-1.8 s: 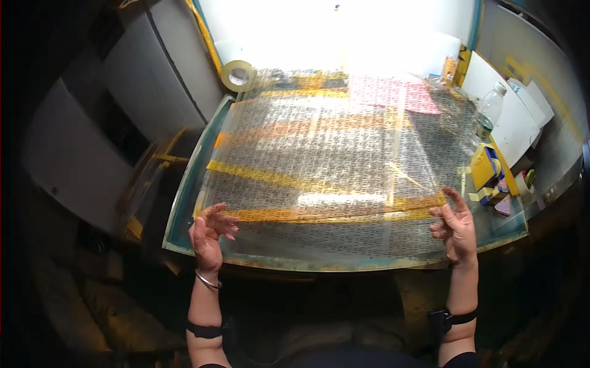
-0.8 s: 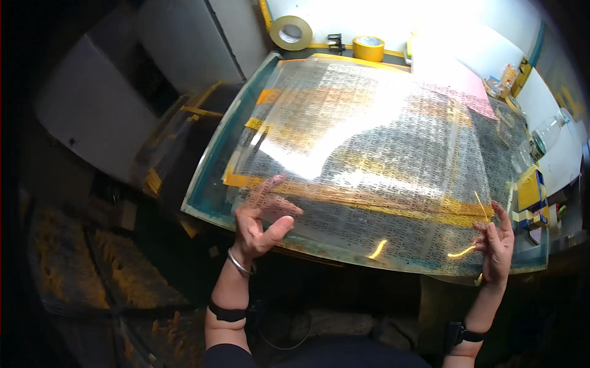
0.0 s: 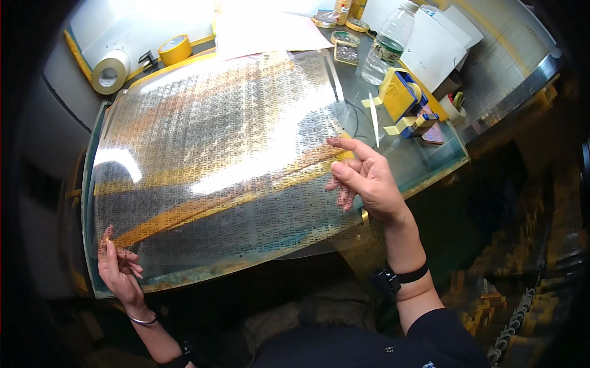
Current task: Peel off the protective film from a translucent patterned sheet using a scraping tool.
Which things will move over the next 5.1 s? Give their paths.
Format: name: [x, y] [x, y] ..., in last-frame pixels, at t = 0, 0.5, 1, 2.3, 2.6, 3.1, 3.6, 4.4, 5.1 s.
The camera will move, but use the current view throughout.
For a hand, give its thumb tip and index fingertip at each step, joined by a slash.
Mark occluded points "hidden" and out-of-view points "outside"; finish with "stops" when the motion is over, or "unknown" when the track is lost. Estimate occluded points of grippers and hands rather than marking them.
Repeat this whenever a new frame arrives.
translucent patterned sheet: [221, 156] [225, 154] [211, 147] [177, 149] [173, 172] [183, 176] [231, 164] [231, 156] [184, 146]
left hand: [106, 242]/[109, 226] [101, 248]/[103, 233] [95, 251]/[94, 232] [107, 245]/[109, 228] [120, 244]/[121, 231] [124, 237]/[120, 224] [113, 238]/[110, 226] [114, 237]/[108, 226] [219, 297]/[175, 238]
right hand: [336, 166]/[328, 144] [335, 164]/[324, 146] [338, 166]/[325, 148] [348, 167]/[344, 141] [352, 156]/[350, 132] [356, 155]/[353, 132] [343, 154]/[336, 134] [342, 157]/[334, 131] [294, 280]/[274, 268]

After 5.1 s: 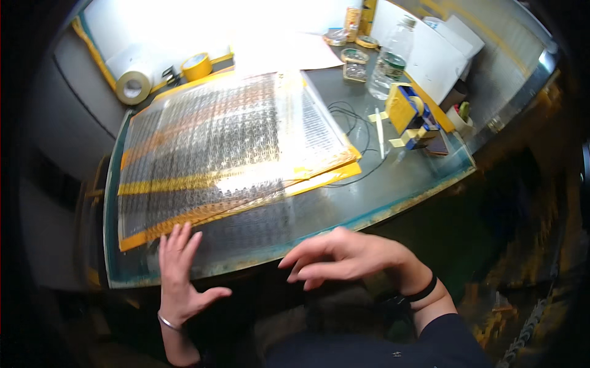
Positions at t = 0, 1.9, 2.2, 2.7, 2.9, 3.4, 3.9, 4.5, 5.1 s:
translucent patterned sheet: [212, 152] [198, 170] [197, 169] [192, 173] [193, 173] [198, 168] stops
left hand: [231, 292]/[196, 234] [255, 255]/[256, 246] [255, 255]/[258, 246] [255, 255]/[260, 248] [254, 254]/[262, 248] [265, 251]/[257, 240] [267, 244]/[259, 244] [261, 246]/[255, 247] [259, 250]/[265, 241]
right hand: [302, 275]/[285, 265] [280, 240]/[267, 234] [281, 241]/[272, 236] [280, 241]/[281, 239] [280, 241]/[279, 238] [277, 224]/[269, 216] [275, 226]/[268, 220] [270, 230]/[270, 223] [272, 230]/[271, 223]

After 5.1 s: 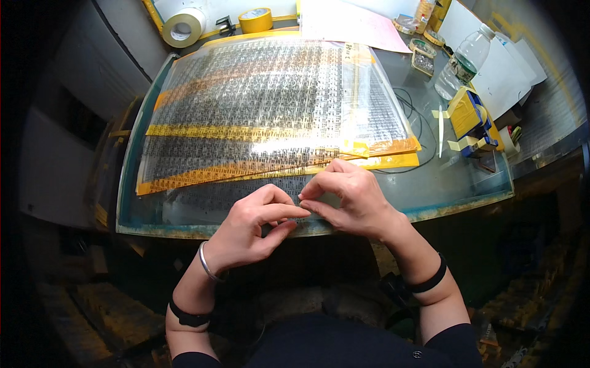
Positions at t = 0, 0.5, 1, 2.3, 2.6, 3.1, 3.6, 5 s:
translucent patterned sheet: [247, 118] [247, 116] [248, 116] [246, 124] [246, 126] [260, 115] [253, 101] [254, 95]
left hand: [293, 222]/[303, 213] [296, 224]/[300, 220] [290, 230]/[299, 222] [297, 224]/[299, 212] [295, 225]/[299, 214] [271, 236]/[275, 226] [256, 246]/[270, 259] [265, 188]/[274, 179]
right hand: [311, 203]/[312, 195] [310, 203]/[313, 195] [309, 204]/[312, 196] [323, 225]/[322, 220] [338, 222]/[338, 216] [446, 182]/[453, 177] [486, 206]/[484, 204] [476, 132]/[478, 135]

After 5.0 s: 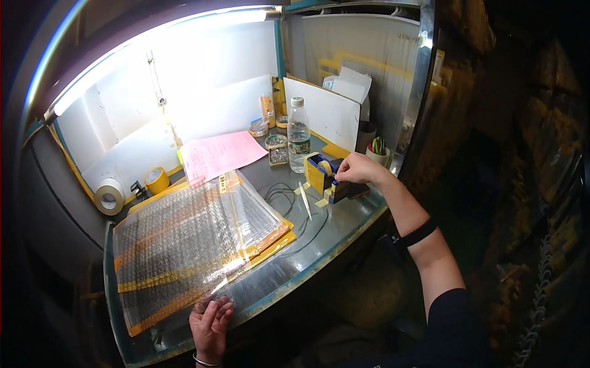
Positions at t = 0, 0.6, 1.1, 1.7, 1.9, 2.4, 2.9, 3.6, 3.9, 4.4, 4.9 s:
translucent patterned sheet: [175, 247] [177, 245] [169, 256] [174, 260] [172, 261] [173, 260] [173, 261] [174, 259] [172, 259] [172, 256] [180, 264]
small piece of clear tape: [334, 175] [339, 175] [286, 230] [244, 287] [243, 288] [243, 289] [242, 290] hidden hidden hidden hidden
left hand: [210, 302]/[213, 295] [211, 303]/[213, 295] [218, 301]/[217, 290] [225, 295]/[223, 282] unknown
right hand: [336, 178]/[341, 177] [344, 178]/[345, 175] [292, 233]/[294, 229] [248, 291]/[246, 287] [248, 292]/[246, 287] [247, 292]/[245, 288] [246, 292]/[245, 288] [242, 275]/[243, 286] [235, 291]/[245, 303] [238, 278]/[249, 304] [270, 233]/[244, 249]

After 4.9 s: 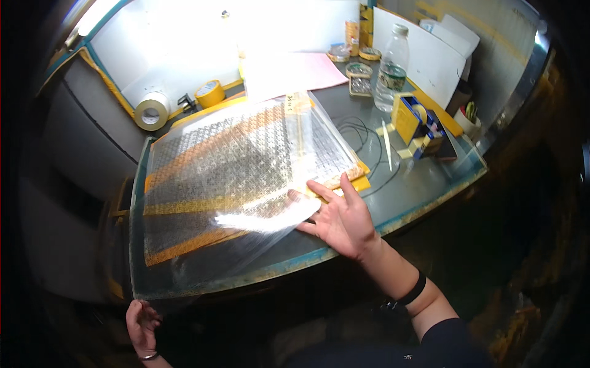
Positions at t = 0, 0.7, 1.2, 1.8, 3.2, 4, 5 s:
translucent patterned sheet: [221, 189] [213, 211] [215, 206] [212, 204] [241, 202] [233, 193] [225, 197]
left hand: [135, 301]/[141, 302] [136, 292]/[133, 283] [130, 289]/[127, 277] [125, 288]/[123, 276] [131, 283]/[132, 277] [154, 261]/[145, 253] [160, 253]/[168, 248]
right hand: [344, 173]/[303, 183] [315, 197]/[299, 189] [311, 212]/[299, 185] [313, 209]/[300, 183] [309, 211]/[299, 183] [345, 181]/[341, 163] [365, 166]/[361, 152]

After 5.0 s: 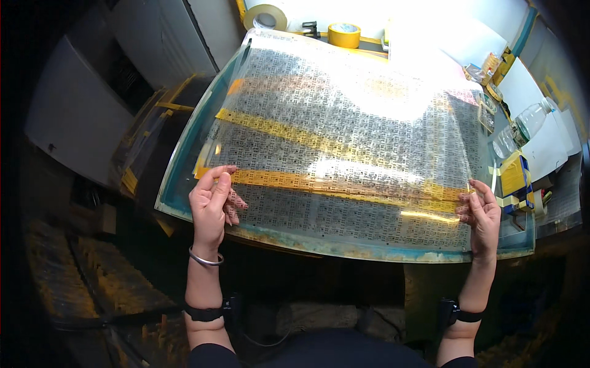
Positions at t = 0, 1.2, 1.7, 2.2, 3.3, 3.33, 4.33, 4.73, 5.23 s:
translucent patterned sheet: [346, 147] [343, 150] [352, 180] [347, 182] [339, 174] [339, 174] [392, 180] [389, 184] [380, 185]
white pen-shaped scraping tool: [494, 179] [494, 194] [433, 229] [456, 230] [444, 237] [445, 237] [467, 238] [480, 240] [465, 249]
left hand: [225, 172]/[236, 169] [230, 169]/[239, 168] [258, 255]/[252, 256] [305, 290]/[324, 245] [267, 257]/[295, 221] [265, 254]/[292, 223] [373, 308]/[380, 273] [364, 252]/[366, 209] [373, 233]/[371, 208]
right hand: [473, 193]/[471, 178] [497, 185]/[490, 176] [415, 214]/[418, 207] [454, 208]/[433, 199] [409, 217]/[404, 203] [411, 217]/[407, 203] [441, 214]/[436, 203] [454, 218]/[449, 209] [430, 236]/[428, 232]

